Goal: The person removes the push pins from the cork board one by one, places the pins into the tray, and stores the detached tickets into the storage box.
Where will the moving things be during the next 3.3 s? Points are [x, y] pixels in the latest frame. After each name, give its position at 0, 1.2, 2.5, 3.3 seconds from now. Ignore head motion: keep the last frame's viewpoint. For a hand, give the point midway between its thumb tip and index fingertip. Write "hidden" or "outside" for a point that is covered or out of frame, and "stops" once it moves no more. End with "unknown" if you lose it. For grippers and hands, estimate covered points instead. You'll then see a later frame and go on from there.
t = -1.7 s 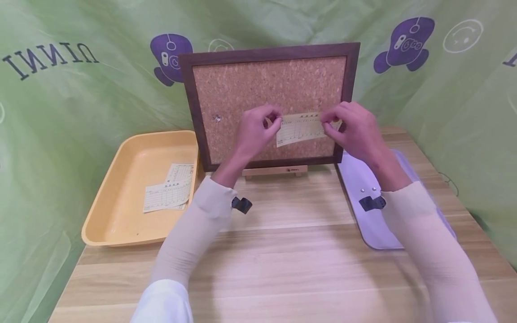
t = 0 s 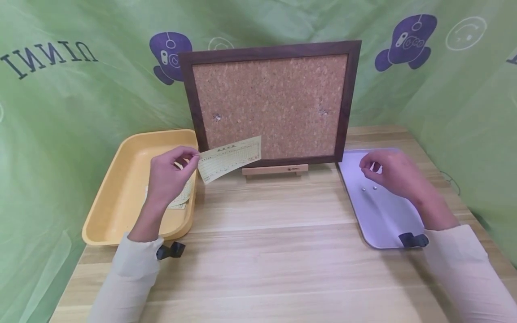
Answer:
pale yellow paper ticket: [230, 158] [175, 159] [170, 192] [170, 194]
small silver push pin: [362, 168] [394, 181] stops
left hand: [195, 156] [138, 164] [144, 186] [151, 187]
right hand: [366, 170] [387, 185] [385, 190] [385, 190]

